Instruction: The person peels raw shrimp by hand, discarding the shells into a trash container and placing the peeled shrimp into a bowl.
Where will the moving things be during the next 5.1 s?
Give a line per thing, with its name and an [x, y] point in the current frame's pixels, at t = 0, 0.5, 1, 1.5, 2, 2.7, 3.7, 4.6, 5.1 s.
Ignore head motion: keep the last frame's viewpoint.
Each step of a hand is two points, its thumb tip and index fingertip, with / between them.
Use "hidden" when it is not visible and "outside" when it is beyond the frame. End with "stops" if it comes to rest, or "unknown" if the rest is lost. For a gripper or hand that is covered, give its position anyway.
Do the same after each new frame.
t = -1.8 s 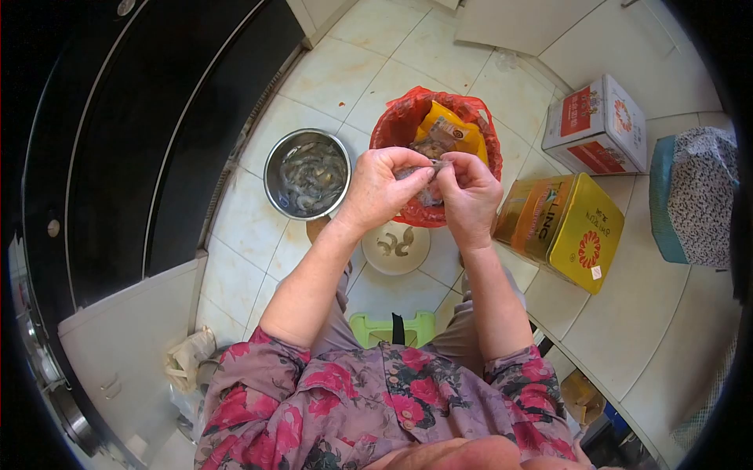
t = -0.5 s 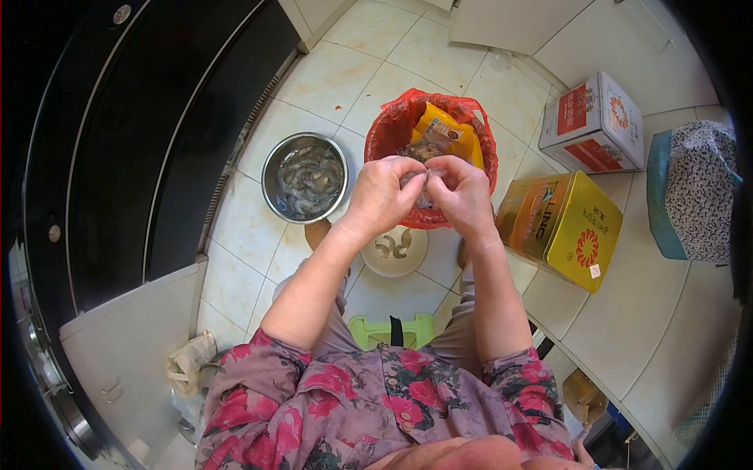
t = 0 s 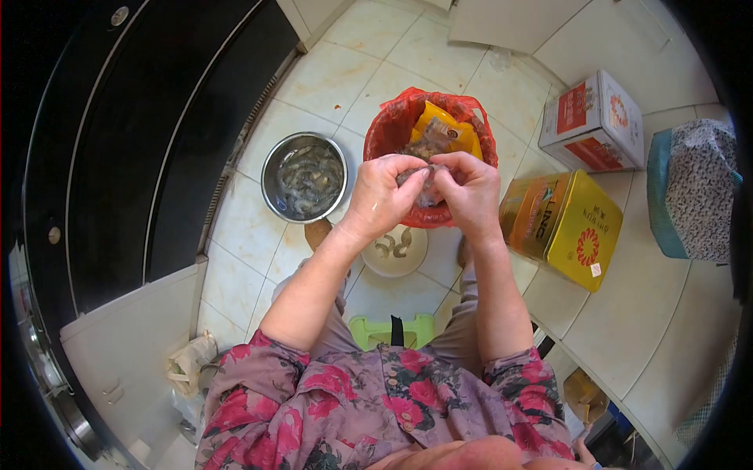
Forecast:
raw grey shrimp: [416, 172] [414, 171] [391, 156] [399, 155] [412, 168] stops
left hand: [421, 173]/[421, 166] [423, 173]/[426, 168] [404, 156]/[415, 146] [411, 164]/[405, 116] [415, 178]/[412, 115] [414, 186]/[421, 125] [410, 185]/[417, 126] [410, 180]/[417, 168] [410, 177]/[412, 174]
right hand: [439, 170]/[432, 163] [443, 168]/[435, 160] [467, 155]/[461, 144] [453, 163]/[452, 151] [433, 176]/[432, 153] [435, 179]/[438, 171] [436, 183]/[438, 175] [423, 179]/[424, 171] [423, 175]/[424, 169]

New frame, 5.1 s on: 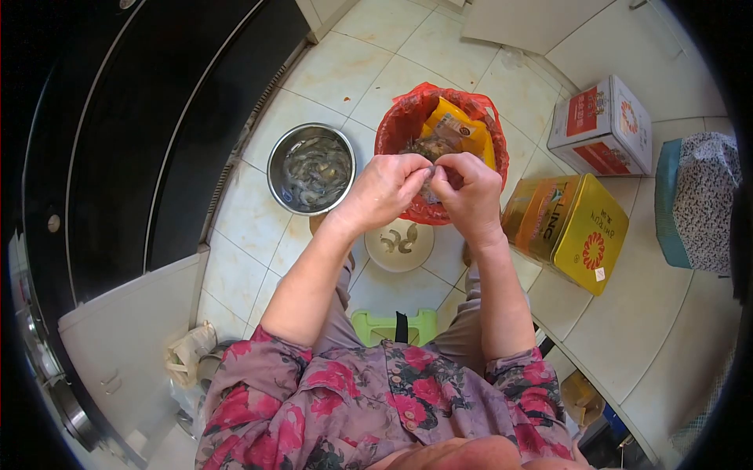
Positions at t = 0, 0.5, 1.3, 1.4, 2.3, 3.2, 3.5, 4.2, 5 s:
raw grey shrimp: [428, 170] [425, 162] [434, 169] [436, 171] [397, 154] [444, 175] [436, 158] [419, 164] [419, 159]
left hand: [426, 173]/[428, 170] [422, 164]/[420, 166] [432, 175]/[430, 174] [433, 175]/[430, 175] [387, 117]/[421, 134] [450, 179]/[450, 160] [424, 157]/[433, 150] [419, 163]/[428, 161] [416, 153]/[424, 155]
right hand: [439, 172]/[441, 166] [446, 169]/[444, 142] [442, 173]/[442, 167] [444, 173]/[442, 167] [463, 152]/[456, 151] [457, 165]/[454, 170] [458, 157]/[454, 164] [438, 182]/[439, 173] [436, 177]/[438, 173]

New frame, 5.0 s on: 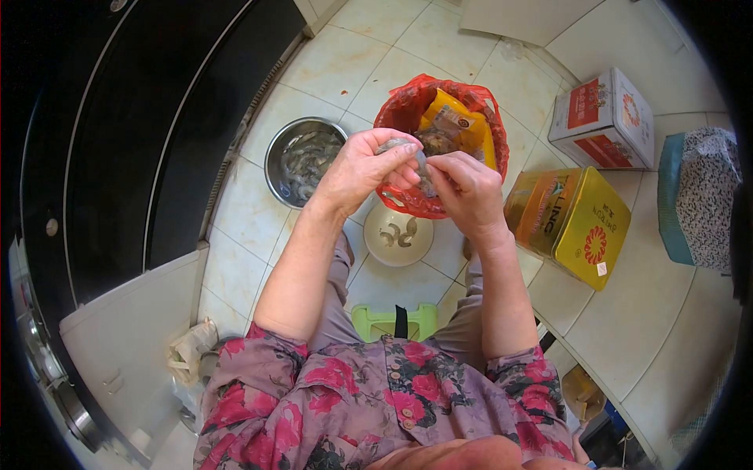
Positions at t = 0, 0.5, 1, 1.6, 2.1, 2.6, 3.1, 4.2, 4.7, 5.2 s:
raw grey shrimp: [414, 152] [416, 152] [409, 146] [408, 147] [404, 144] [407, 145] [403, 144] [400, 141] [400, 148] [404, 153]
left hand: [411, 146]/[420, 148] [414, 146]/[421, 148] [412, 143]/[418, 147] [414, 145]/[419, 148] [409, 144]/[416, 144] [417, 150]/[422, 145] [411, 149]/[417, 146] [408, 151]/[417, 141] [414, 156]/[420, 143] [417, 163]/[424, 153]
right hand: [432, 170]/[434, 166] [433, 167]/[436, 167] [428, 166]/[430, 162] [433, 162]/[436, 161] [429, 163]/[428, 158] [435, 163]/[437, 160] [429, 163]/[430, 157] [427, 165]/[426, 151] [429, 161]/[430, 152] [428, 164]/[432, 161]

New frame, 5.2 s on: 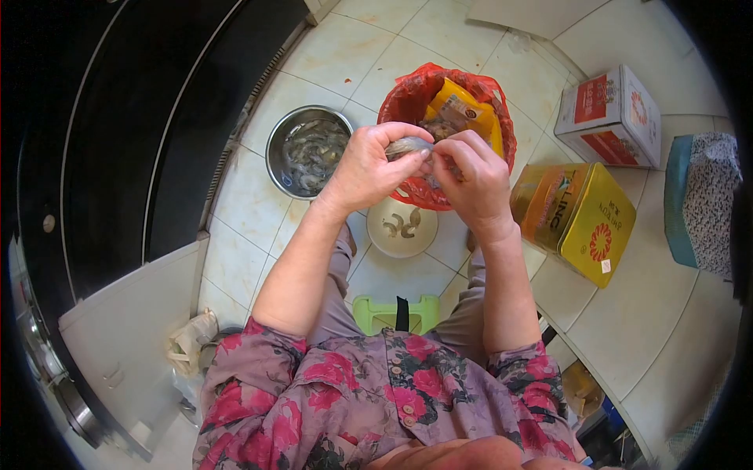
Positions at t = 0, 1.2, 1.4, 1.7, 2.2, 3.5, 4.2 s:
left hand: [427, 153]/[434, 143] [421, 149]/[432, 138] [417, 145]/[428, 134] [418, 144]/[429, 133] [422, 147]/[429, 139] [417, 140]/[431, 128] [424, 152]/[439, 139]
right hand: [438, 155]/[443, 151] [449, 162]/[454, 157] [451, 163]/[458, 157] [443, 152]/[447, 145] [437, 153]/[438, 148] [455, 151]/[459, 148] [439, 153]/[441, 144]

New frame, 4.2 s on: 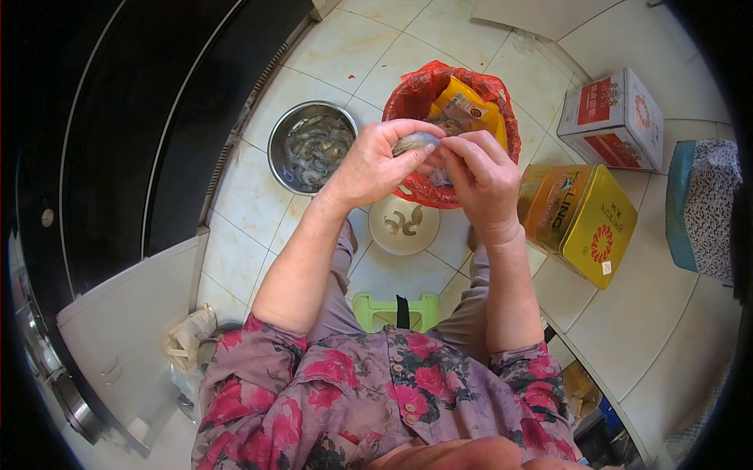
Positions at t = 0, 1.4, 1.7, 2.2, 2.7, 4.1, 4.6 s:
raw grey shrimp: [419, 140] [428, 152] [432, 160] [433, 160] [433, 151] [431, 144] [434, 139]
left hand: [432, 149]/[447, 137] [436, 161]/[448, 150] [435, 163]/[445, 156] [439, 166]/[448, 159] [443, 160]/[457, 153] [440, 153]/[457, 146] [441, 149]/[455, 138]
right hand: [447, 151]/[449, 142] [448, 162]/[452, 157] [452, 169]/[455, 167] [453, 166]/[456, 164] [459, 162]/[461, 156] [461, 155]/[463, 151] [468, 156]/[472, 151]

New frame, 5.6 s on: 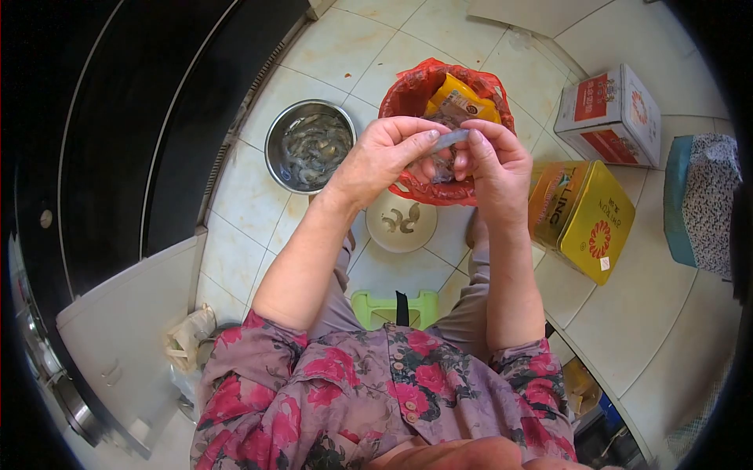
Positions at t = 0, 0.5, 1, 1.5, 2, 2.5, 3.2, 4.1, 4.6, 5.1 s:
right hand: [473, 135]/[463, 125] [481, 125]/[471, 112] [446, 144]/[440, 142] [453, 145]/[446, 145] [451, 146]/[446, 148] [458, 143]/[451, 145] [455, 147]/[450, 146] [456, 146]/[454, 146] [450, 149]/[450, 153] [455, 145]/[454, 149]

